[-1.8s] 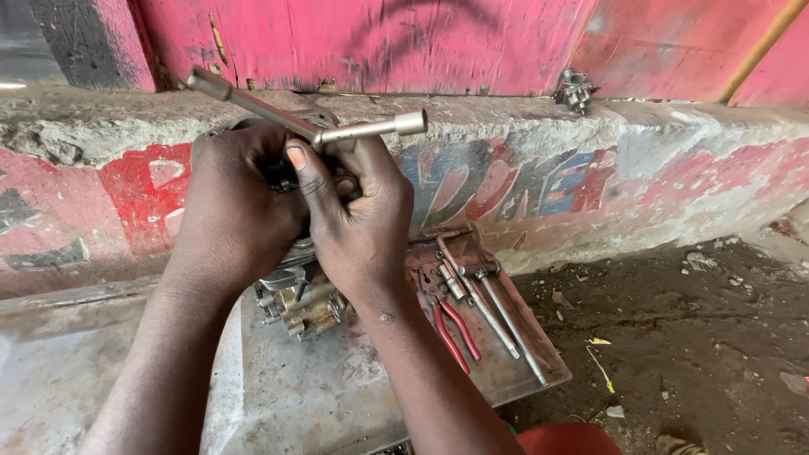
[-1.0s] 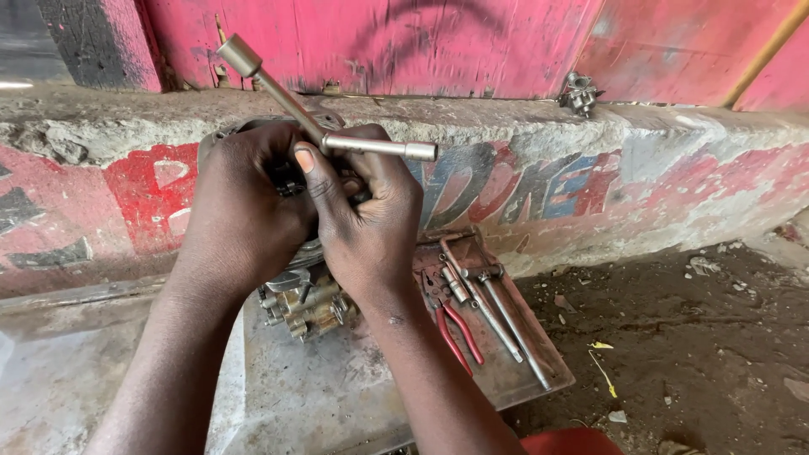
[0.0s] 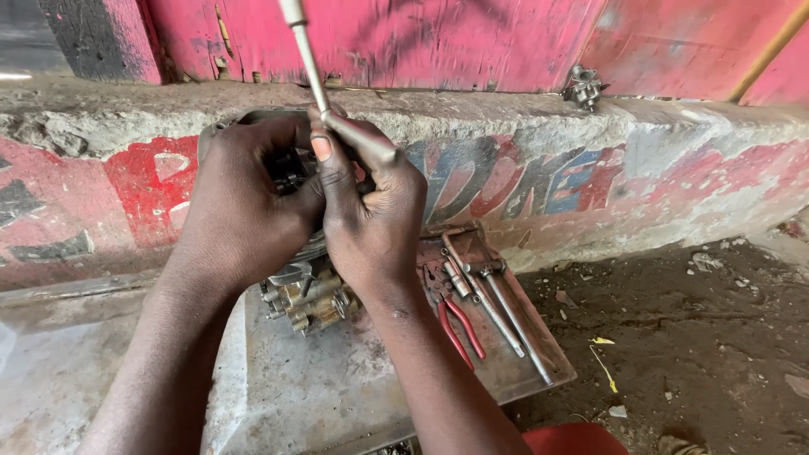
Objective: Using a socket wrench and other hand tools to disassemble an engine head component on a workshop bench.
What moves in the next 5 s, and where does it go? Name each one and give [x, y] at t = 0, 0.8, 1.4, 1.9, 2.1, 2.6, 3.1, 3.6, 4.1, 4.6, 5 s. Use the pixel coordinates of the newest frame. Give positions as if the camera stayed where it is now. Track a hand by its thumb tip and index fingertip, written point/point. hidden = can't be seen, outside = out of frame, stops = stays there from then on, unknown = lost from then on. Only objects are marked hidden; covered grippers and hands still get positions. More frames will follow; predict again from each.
Y-shaped metal socket wrench: [326, 115] [327, 117] [333, 114] [331, 113] [316, 112] [324, 116] [319, 117] [314, 116] [320, 108] [364, 137] [326, 99]
left hand: [328, 163]/[324, 178] [309, 167]/[309, 181] [319, 157]/[317, 177] [330, 156]/[333, 153] [326, 159]/[332, 168] [317, 163]/[318, 165] [326, 132]/[294, 168] [320, 159]/[325, 148] [335, 157]/[319, 179] [326, 169]/[306, 167] [343, 147]/[314, 158]
right hand: [321, 139]/[317, 109] [318, 138]/[313, 120] [324, 132]/[308, 126] [325, 133]/[314, 128] [314, 140]/[304, 122] [315, 138]/[303, 134] [310, 134]/[310, 146] [305, 140]/[330, 134] [322, 134]/[309, 115] [313, 135]/[313, 130] [288, 140]/[291, 76]

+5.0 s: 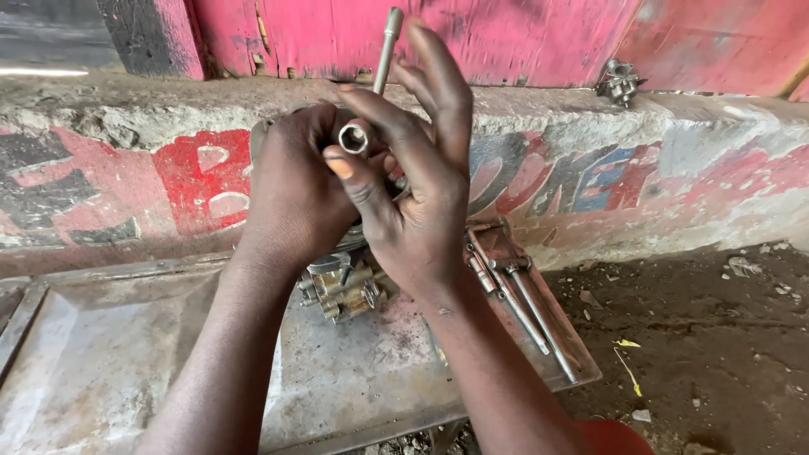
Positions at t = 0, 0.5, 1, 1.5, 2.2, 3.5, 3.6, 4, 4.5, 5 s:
Y-shaped metal socket wrench: [373, 111] [365, 106] [390, 116] [359, 116] [347, 116] [363, 115] [363, 121] [354, 109] [374, 115] [366, 103]
left hand: [380, 152]/[352, 163] [392, 156]/[360, 176] [404, 160]/[389, 158] [352, 164]/[345, 158] [372, 158]/[345, 175] [381, 156]/[360, 157] [398, 156]/[362, 155] [357, 171]/[339, 140] [388, 165]/[369, 148] [353, 177]/[341, 190]
right hand: [337, 151]/[340, 90] [408, 61]/[395, 49] [341, 76]/[361, 104] [320, 162]/[267, 149] [305, 81]/[307, 98] [326, 78]/[340, 105] [323, 92]/[340, 132] [330, 118]/[295, 109] [370, 62]/[349, 45] [365, 114]/[344, 112]

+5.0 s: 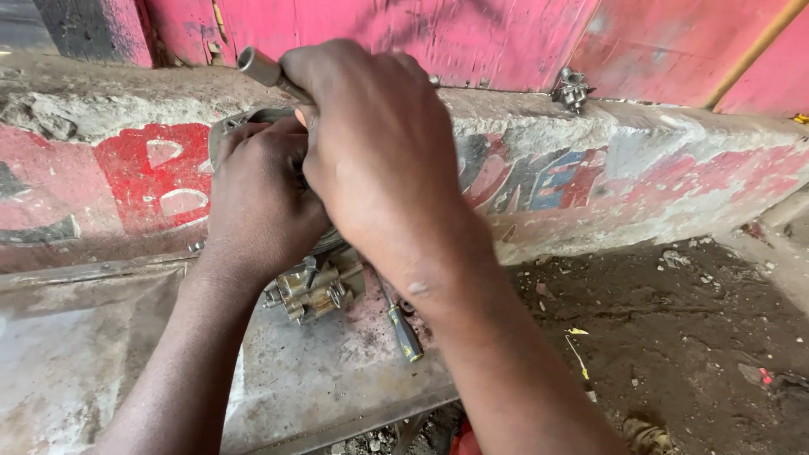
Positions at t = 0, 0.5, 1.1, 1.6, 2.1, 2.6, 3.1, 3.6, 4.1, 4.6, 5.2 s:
Y-shaped metal socket wrench: [331, 111] [311, 134] [325, 110] [305, 133] [304, 134] [309, 109] [328, 132] [326, 116] [328, 124] [333, 136] [321, 110]
left hand: [319, 181]/[307, 194] [340, 166]/[320, 178] [356, 164]/[332, 173] [316, 170]/[304, 186] [338, 164]/[317, 166] [308, 175]/[297, 169] [353, 165]/[343, 164] [359, 161]/[340, 185] [312, 171]/[303, 165] [358, 163]/[334, 173] [316, 188]/[306, 194]
right hand: [331, 122]/[310, 119] [327, 112]/[288, 97] [312, 100]/[332, 89] [280, 177]/[244, 108] [275, 97]/[292, 139] [289, 143]/[265, 116] [343, 105]/[333, 72] [299, 92]/[327, 113] [272, 133]/[268, 120] [366, 109]/[333, 84] [310, 120]/[295, 101]

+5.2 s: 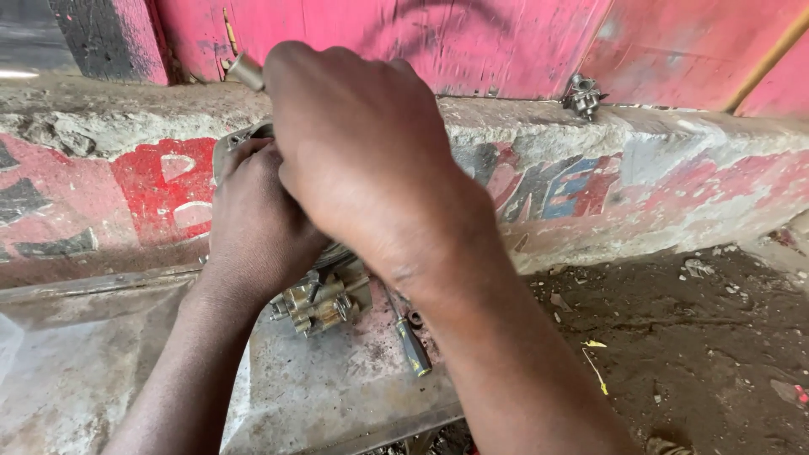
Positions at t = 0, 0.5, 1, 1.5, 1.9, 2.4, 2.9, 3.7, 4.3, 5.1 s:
Y-shaped metal socket wrench: [322, 120] [330, 140] [335, 155] [335, 116] [335, 133] [320, 143] [329, 133] [334, 151] [328, 144] [332, 154]
left hand: [320, 197]/[310, 204] [302, 190]/[305, 178] [354, 182]/[336, 154] [326, 191]/[322, 188] [343, 183]/[343, 173] [323, 196]/[313, 202] [319, 192]/[311, 186] [350, 194]/[325, 171] [316, 189]/[310, 182] [339, 180]/[329, 185]
right hand: [311, 130]/[296, 111] [266, 196]/[256, 155] [359, 98]/[329, 77] [325, 151]/[286, 122] [332, 163]/[305, 159] [279, 65]/[280, 92] [325, 163]/[281, 126] [317, 97]/[285, 79] [316, 155]/[301, 145] [353, 118]/[317, 100]

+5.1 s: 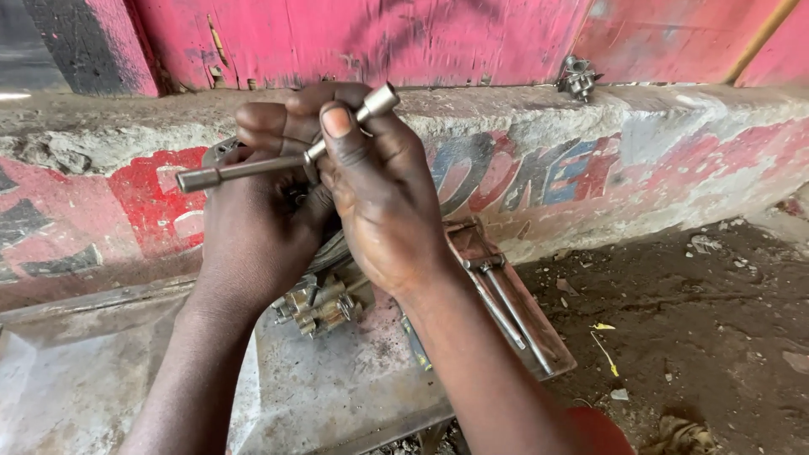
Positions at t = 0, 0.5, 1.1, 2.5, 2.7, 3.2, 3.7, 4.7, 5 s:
Y-shaped metal socket wrench: [310, 157] [289, 142] [309, 117] [326, 115] [320, 142] [331, 137] [322, 128] [340, 130] [313, 126]
left hand: [326, 181]/[318, 186] [302, 204]/[297, 196] [318, 197]/[301, 194] [350, 171]/[334, 186] [314, 197]/[305, 186] [352, 175]/[316, 151] [320, 191]/[321, 197] [361, 181]/[336, 183] [344, 178]/[315, 188]
right hand: [328, 118]/[290, 102] [282, 144]/[299, 159] [309, 141]/[286, 125] [311, 118]/[301, 128] [291, 183]/[254, 159] [341, 102]/[300, 103] [334, 154]/[301, 143] [342, 90]/[301, 88] [296, 80]/[262, 98]

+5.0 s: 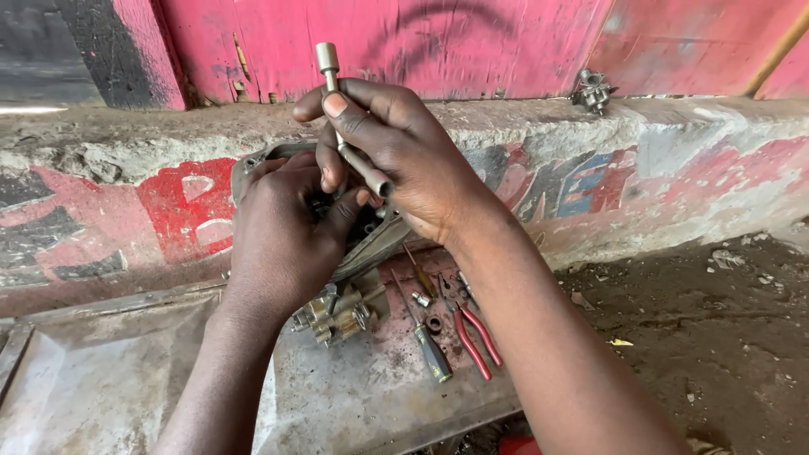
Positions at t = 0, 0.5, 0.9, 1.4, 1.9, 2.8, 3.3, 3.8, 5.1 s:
Y-shaped metal socket wrench: [341, 145] [342, 108] [329, 101] [316, 115] [323, 107] [314, 113] [325, 115] [311, 110] [314, 117]
left hand: [367, 193]/[339, 203] [354, 206]/[332, 166] [354, 193]/[326, 151] [345, 171]/[330, 153] [327, 164]/[318, 172] [327, 165]/[324, 151] [345, 153]/[322, 171] [314, 162]/[333, 150] [320, 162]/[307, 165]
right hand: [327, 103]/[294, 119] [330, 55]/[290, 61] [320, 52]/[279, 50] [295, 99]/[296, 120] [311, 122]/[288, 112] [290, 47]/[279, 65] [337, 93]/[351, 154] [313, 92]/[328, 147] [329, 123]/[316, 117]

